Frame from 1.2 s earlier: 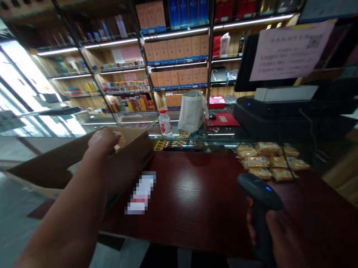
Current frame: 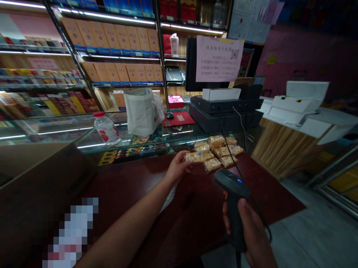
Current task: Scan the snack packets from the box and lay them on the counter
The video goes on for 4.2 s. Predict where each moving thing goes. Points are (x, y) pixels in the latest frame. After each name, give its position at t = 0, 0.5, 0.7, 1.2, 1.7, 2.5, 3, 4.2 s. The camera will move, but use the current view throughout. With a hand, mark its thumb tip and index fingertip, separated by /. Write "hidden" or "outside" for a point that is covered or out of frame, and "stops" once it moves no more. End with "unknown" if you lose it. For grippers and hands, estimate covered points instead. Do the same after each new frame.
black handheld barcode scanner: (233, 192) (202, 197) (200, 199) (205, 201) (217, 198) (244, 196) (232, 198) (227, 208)
yellow snack packet: (195, 157) (167, 164) (162, 165) (101, 152) hidden hidden hidden hidden
yellow snack packet: (202, 149) (202, 149) (202, 149) (202, 149) (202, 149) (202, 149) (191, 160) (174, 196)
left hand: (195, 160)/(190, 154) (163, 164)/(160, 158) (158, 164)/(157, 158) (89, 149)/(88, 143) unknown
right hand: (238, 197)/(224, 198) (209, 205)/(200, 223) (205, 205)/(198, 225) (208, 211)/(204, 225) (221, 205)/(214, 211) (249, 204)/(236, 202) (237, 201)/(224, 201) (231, 213)/(219, 217)

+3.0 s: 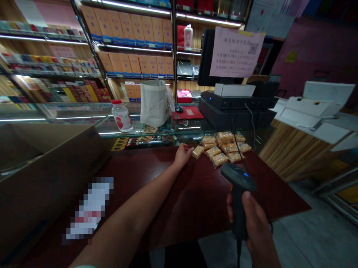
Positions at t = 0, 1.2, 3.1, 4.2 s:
black handheld barcode scanner: (239, 187) (233, 195) (237, 196) (252, 194)
yellow snack packet: (198, 152) (182, 182) hidden hidden
left hand: (193, 150)/(190, 147) (179, 190)/(174, 178) (83, 126)/(71, 121) (208, 148)/(206, 139)
right hand: (244, 189)/(230, 190) (237, 200)/(224, 203) (241, 203)/(227, 207) (257, 201)/(241, 205)

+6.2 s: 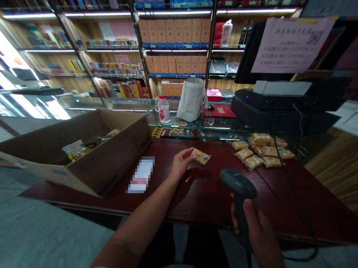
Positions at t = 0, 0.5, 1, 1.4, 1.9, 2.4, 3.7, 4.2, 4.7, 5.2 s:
black handheld barcode scanner: (240, 192) (253, 193) (270, 192) (289, 194) (295, 197) (272, 191) (249, 188) (257, 190) (264, 193) (295, 201)
yellow snack packet: (201, 156) (126, 108) hidden hidden hidden hidden hidden hidden hidden hidden
yellow snack packet: (253, 162) (253, 162) (253, 162) (253, 162) (244, 162) (218, 156) (209, 151) (179, 131) (116, 129) hidden
left hand: (198, 157)/(195, 150) (126, 114)/(109, 100) (143, 114)/(135, 109) (242, 157)/(241, 153) (239, 168)/(238, 159) (215, 154)/(211, 148) (206, 150)/(204, 145) (173, 131)/(170, 125) (117, 115)/(104, 116) (236, 160)/(235, 153)
right hand: (245, 196)/(231, 203) (258, 201)/(243, 210) (278, 196)/(258, 191) (296, 202)/(277, 195) (303, 205)/(280, 199) (280, 196)/(259, 203) (256, 195)/(238, 197) unknown

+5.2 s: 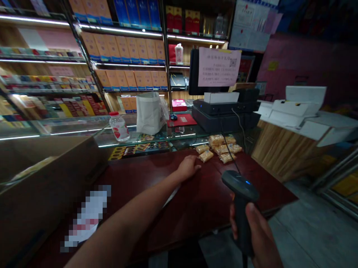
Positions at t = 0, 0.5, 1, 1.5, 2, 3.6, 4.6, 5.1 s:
black handheld barcode scanner: (241, 194) (238, 194) (210, 199) (197, 202) (198, 205) (207, 198) (220, 187) (219, 188)
yellow snack packet: (206, 156) (195, 163) (168, 175) (164, 174) (164, 175) (46, 165) hidden hidden
yellow snack packet: (202, 149) (202, 149) (202, 149) (202, 149) (202, 149) (202, 149) (203, 150) (178, 177)
left hand: (201, 167)/(199, 160) (197, 169)/(189, 162) (162, 178)/(159, 173) (156, 178)/(155, 172) (156, 178)/(155, 171) (46, 151)/(17, 146) (198, 154)/(196, 153) (170, 176)/(166, 176)
right hand: (247, 200)/(233, 199) (243, 199)/(230, 197) (217, 205)/(204, 208) (203, 212)/(195, 229) (203, 215)/(196, 231) (209, 209)/(205, 223) (224, 189)/(212, 195) (223, 190)/(213, 197)

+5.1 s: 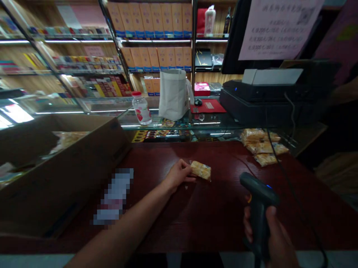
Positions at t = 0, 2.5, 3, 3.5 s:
black handheld barcode scanner: (259, 198) hidden (258, 221) (297, 217)
yellow snack packet: (201, 170) (97, 255) outside hidden
left hand: (192, 168)/(188, 168) (130, 213)/(133, 187) outside unknown

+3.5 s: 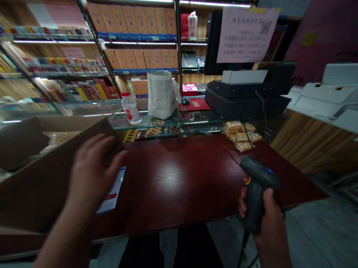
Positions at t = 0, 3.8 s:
black handheld barcode scanner: (258, 182) (238, 182)
right hand: (267, 187)/(247, 185) (241, 187)/(231, 193)

